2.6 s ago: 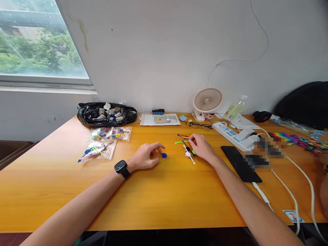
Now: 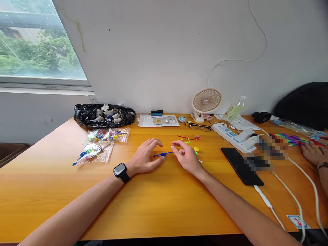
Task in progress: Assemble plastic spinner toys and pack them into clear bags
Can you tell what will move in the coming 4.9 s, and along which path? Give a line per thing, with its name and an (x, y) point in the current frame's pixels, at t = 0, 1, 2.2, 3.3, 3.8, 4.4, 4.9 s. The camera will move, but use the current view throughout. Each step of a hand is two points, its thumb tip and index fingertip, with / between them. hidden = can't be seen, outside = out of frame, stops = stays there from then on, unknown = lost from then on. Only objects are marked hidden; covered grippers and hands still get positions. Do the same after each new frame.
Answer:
blue spinner disc: (163, 155) (162, 157) (162, 157) (162, 157) (162, 157) (161, 158) (185, 161)
blue spinner stick: (162, 154) (162, 157) (162, 157) (162, 157) (162, 157) (158, 159) (182, 161)
green spinner disc: (196, 153) (196, 153) (194, 149) (177, 152) stops
left hand: (163, 156)/(163, 148) (151, 138)/(151, 145) (142, 139)/(146, 145) (143, 141)/(147, 143) (143, 144)/(148, 143) (140, 146)/(147, 142) (144, 146)/(150, 145)
right hand: (172, 145)/(172, 147) (197, 134)/(198, 138) (193, 148)/(196, 149) (181, 150)/(183, 145) (185, 145)/(187, 144) (166, 168)/(158, 156) (184, 161)/(184, 162)

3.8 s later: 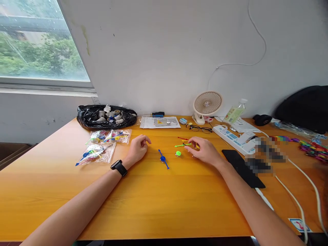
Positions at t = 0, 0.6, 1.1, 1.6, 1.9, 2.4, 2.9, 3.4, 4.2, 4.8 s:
blue spinner disc: (163, 159) (162, 159) (186, 163) hidden hidden hidden hidden hidden hidden hidden
blue spinner stick: (163, 159) (160, 160) (183, 163) hidden hidden hidden hidden hidden (202, 163) (202, 163)
green spinner disc: (178, 153) (178, 153) (178, 153) (178, 153) (178, 153) (178, 153) (178, 153) (178, 153) (168, 156) (167, 157)
green spinner stick: (180, 146) (180, 146) (180, 146) (180, 146) (180, 147) (180, 149) (177, 150) (177, 147) (168, 151) (167, 152)
left hand: (145, 146)/(149, 145) (142, 147)/(149, 143) (145, 147)/(151, 147) (148, 147)/(153, 148) (148, 148)/(153, 149) (148, 148)/(154, 149) (148, 149)/(154, 150) (148, 149)/(154, 150) (159, 152)/(160, 149) (164, 153)/(165, 146)
right hand: (186, 147)/(189, 146) (167, 170)/(160, 157) (186, 163)/(185, 164) (184, 148)/(181, 148) (186, 148)/(184, 148) (185, 147)/(184, 148) (182, 149)/(178, 149) (182, 147)/(181, 149) (172, 155)/(172, 157) (170, 154)/(171, 156)

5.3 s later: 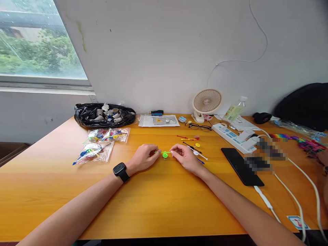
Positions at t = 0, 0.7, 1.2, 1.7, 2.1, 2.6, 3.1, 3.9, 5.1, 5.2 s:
left hand: (160, 151)/(153, 157) (162, 157)/(167, 156) (163, 158)/(165, 158) (164, 160)/(165, 159) (165, 161)/(167, 155) (155, 144)/(157, 139) (156, 144)/(158, 142) (160, 149)/(164, 147) (160, 148)/(165, 148) (159, 146)/(163, 147)
right hand: (170, 151)/(170, 153) (170, 152)/(170, 154) (171, 152)/(171, 154) (173, 149)/(173, 151) (174, 148)/(173, 149) (187, 137)/(188, 148) (181, 142)/(185, 151) (178, 144)/(183, 152) (184, 142)/(185, 152) (185, 142)/(189, 155)

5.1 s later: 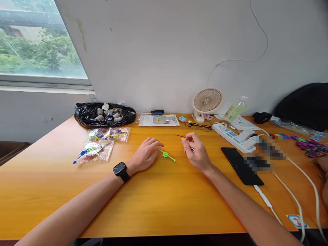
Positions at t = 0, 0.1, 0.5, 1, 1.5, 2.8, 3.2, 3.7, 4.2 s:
yellow spinner disc: (198, 144) (198, 144) (198, 144) (198, 144) hidden hidden (161, 179) stops
left hand: (160, 148)/(165, 148) (159, 146)/(163, 147) (161, 149)/(165, 148) (166, 158)/(169, 154) (162, 149)/(163, 140) (156, 142)/(157, 143) stops
right hand: (184, 142)/(186, 152) (185, 142)/(189, 155) (186, 142)/(187, 155) (177, 143)/(175, 145) (180, 141)/(179, 147) (194, 139)/(196, 141) (163, 177)/(164, 177) (164, 166)/(160, 164) (174, 153)/(183, 160)

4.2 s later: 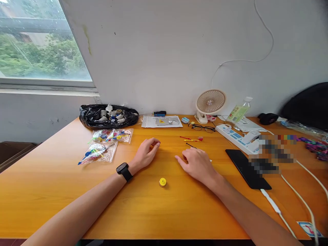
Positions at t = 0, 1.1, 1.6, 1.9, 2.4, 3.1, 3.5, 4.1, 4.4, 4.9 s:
yellow spinner disc: (163, 182) (172, 158) (170, 157) (169, 156) (167, 157) (169, 157) (169, 157) (169, 158) (171, 161) (171, 161)
yellow spinner stick: (191, 140) (191, 140) (190, 143) (191, 140) (164, 155) (168, 156) (168, 156) (168, 157) (171, 161) (171, 161)
left hand: (159, 144)/(160, 146) (169, 160)/(173, 155) (169, 159)/(173, 159) (167, 158)/(171, 156) (160, 151)/(166, 149) (165, 157)/(167, 158) (165, 158)/(169, 158) (167, 162)/(170, 158) (163, 150)/(167, 147) (162, 147)/(164, 146)
right hand: (177, 155)/(186, 162) (194, 140)/(189, 139) (195, 144)/(193, 144) (195, 141)/(195, 142) (168, 155)/(168, 156) (171, 154)/(172, 153) (170, 155)/(172, 153) (173, 152)/(174, 152) (177, 146)/(175, 151) (188, 138)/(187, 144)

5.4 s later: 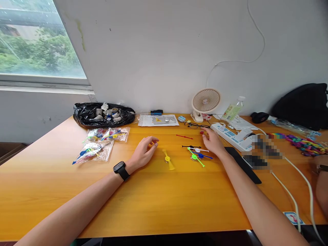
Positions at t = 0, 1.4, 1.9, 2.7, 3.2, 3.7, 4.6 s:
yellow spinner stick: (168, 159) (168, 159) (168, 159) (168, 159) (168, 159) (168, 161) (192, 165)
red spinner disc: (201, 133) hidden hidden hidden (170, 140) stops
right hand: (203, 135)/(200, 128) (187, 136)/(183, 135) (171, 149)/(163, 144) (175, 150)/(168, 140) (172, 153)/(166, 147) (174, 158)/(162, 157) (187, 152)/(182, 150)

